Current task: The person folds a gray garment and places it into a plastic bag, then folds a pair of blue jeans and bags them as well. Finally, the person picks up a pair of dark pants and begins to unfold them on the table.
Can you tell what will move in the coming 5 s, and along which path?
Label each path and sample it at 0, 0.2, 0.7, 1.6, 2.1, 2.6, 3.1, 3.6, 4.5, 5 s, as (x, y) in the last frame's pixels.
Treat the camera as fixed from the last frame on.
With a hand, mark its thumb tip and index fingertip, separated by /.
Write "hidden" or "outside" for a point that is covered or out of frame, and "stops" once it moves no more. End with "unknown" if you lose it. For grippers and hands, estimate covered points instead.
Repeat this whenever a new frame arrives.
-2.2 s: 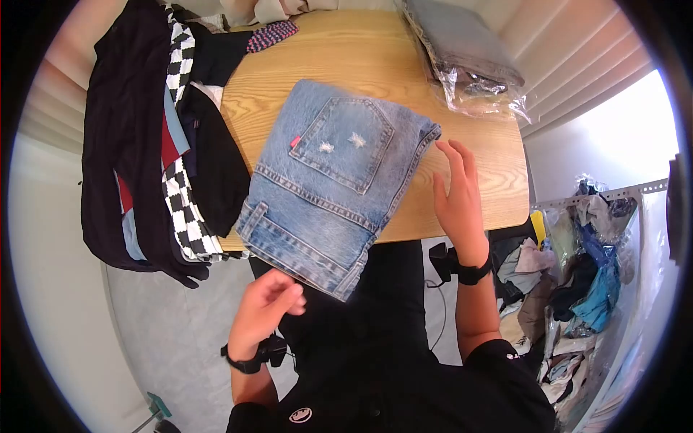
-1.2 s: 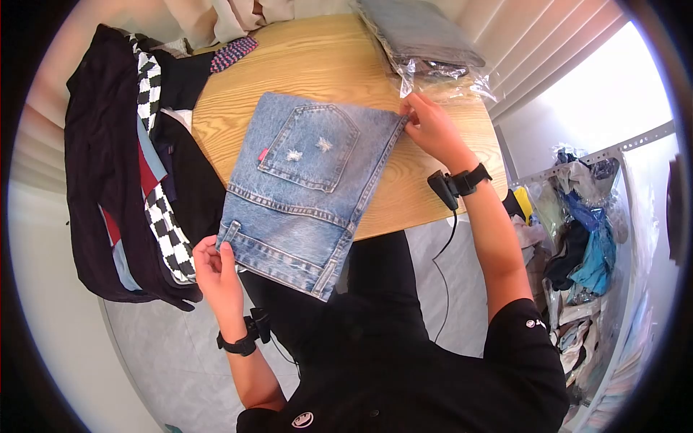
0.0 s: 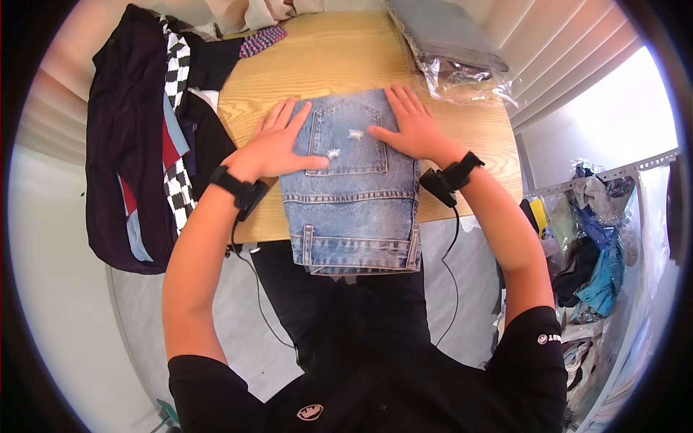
folded blue jeans: (351, 182) (348, 181) (345, 166) (340, 120) (340, 120) (340, 120) (340, 120) (340, 120) (329, 137) (334, 166)
clear plastic bag: hidden hidden hidden hidden hidden hidden hidden (656, 223) (435, 108) (335, 75)
left hand: (322, 164)/(309, 103) (300, 210)/(284, 151) (318, 249)/(306, 217) (300, 206)/(290, 175) (300, 207)/(290, 176) (300, 207)/(291, 176) (301, 208)/(293, 177) (301, 208)/(293, 176) (309, 218)/(300, 195) (320, 279)/(308, 253)
right hand: (374, 131)/(392, 88) (403, 175)/(414, 118) (404, 233)/(392, 204) (643, 245)/(645, 243) (646, 241)/(645, 239) (642, 240)/(647, 232) (649, 238)/(661, 227) (659, 242)/(667, 236) (435, 197)/(421, 190) (393, 213)/(415, 169)

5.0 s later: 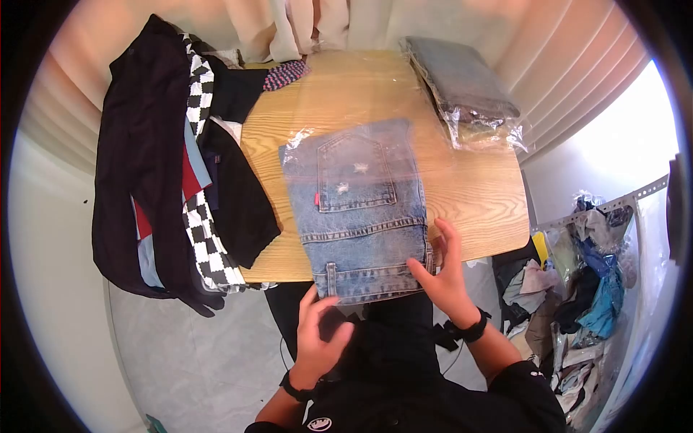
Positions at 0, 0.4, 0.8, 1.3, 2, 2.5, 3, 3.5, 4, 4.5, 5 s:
folded blue jeans: (360, 211) (363, 237) (353, 274) (335, 278) (376, 273) (375, 325) (376, 329) (378, 299) (412, 241) (387, 209) (360, 194)
clear plastic bag: (352, 108) (352, 108) (352, 108) (352, 108) (352, 108) (370, 117) (379, 145) (386, 155) (406, 175) (392, 165) (361, 163)
left hand: (347, 319)/(337, 295) (307, 296)/(319, 288) (358, 357)/(363, 337) (390, 339)/(386, 349) (334, 308)/(343, 298) (323, 191)/(340, 175) (344, 208)/(348, 199) (351, 220)/(369, 203) (379, 268)/(415, 251) (410, 317)/(445, 301) (439, 288)/(462, 263)
right hand: (416, 258)/(439, 218) (430, 274)/(424, 245) (412, 327)/(401, 302) (396, 357)/(391, 297) (435, 339)/(426, 296) (453, 362)/(432, 326) (459, 361)/(435, 327) (455, 354)/(434, 316) (454, 319)/(457, 279) (436, 303)/(448, 254) (419, 307)/(437, 254)

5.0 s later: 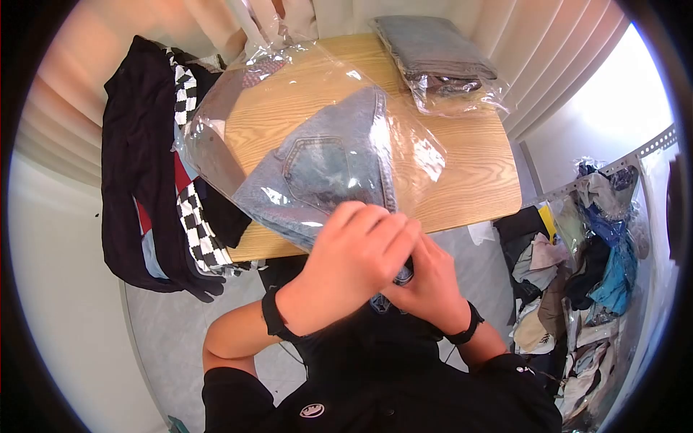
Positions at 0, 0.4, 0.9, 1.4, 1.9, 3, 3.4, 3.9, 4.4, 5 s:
folded blue jeans: (325, 168) (323, 174) (346, 164) (327, 151) (324, 149) (353, 199) (399, 177) (441, 16) (445, 39) (440, 37)
clear plastic bag: (309, 135) (304, 141) (352, 140) (350, 149) (342, 156) (366, 208) (421, 186) (450, 25) (453, 46) (448, 44)
left hand: (393, 251)/(413, 221) (411, 312)/(433, 297) (344, 263)/(339, 206) (373, 269)/(339, 213) (324, 249)/(333, 231) (406, 324)/(417, 292) (356, 278)/(353, 255) (333, 228)/(324, 204) (330, 227)/(320, 214) (331, 225)/(323, 213)
right hand: (387, 276)/(400, 219) (385, 267)/(409, 211) (372, 219)/(384, 178) (349, 181)/(376, 126) (340, 171)/(372, 115) (428, 229)/(399, 227) (472, 216)/(469, 199) (492, 49)/(484, 43) (483, 81)/(476, 75) (476, 57)/(469, 62)

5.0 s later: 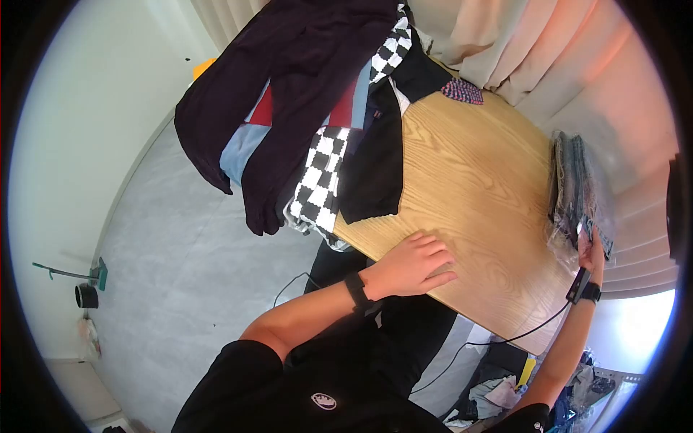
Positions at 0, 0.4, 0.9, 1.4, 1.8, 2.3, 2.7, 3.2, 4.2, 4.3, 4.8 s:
dark purple pants: (284, 70) (284, 70) (284, 70) (307, 47) (279, 69) (291, 42) (281, 48) (395, 221) (411, 326) (451, 288) (444, 219)
left hand: (454, 277)/(452, 261) (452, 278)/(453, 264) (367, 196)/(364, 183) (283, 154)/(268, 133) (185, 222)/(175, 212) (354, 85)/(362, 57) (346, 46)/(343, 48) (427, 335)/(430, 329) (227, 170)/(212, 155) (261, 106)/(249, 91) (332, 107)/(325, 79)
right hand: (595, 225)/(588, 223) (589, 217)/(581, 219) (556, 275)/(557, 269) (494, 288)/(509, 281) (493, 292)/(498, 293) (483, 287)/(487, 292) (481, 288)/(485, 294) (524, 269)/(500, 258) (580, 370)/(588, 361) (608, 364)/(614, 354) (572, 300)/(575, 304)

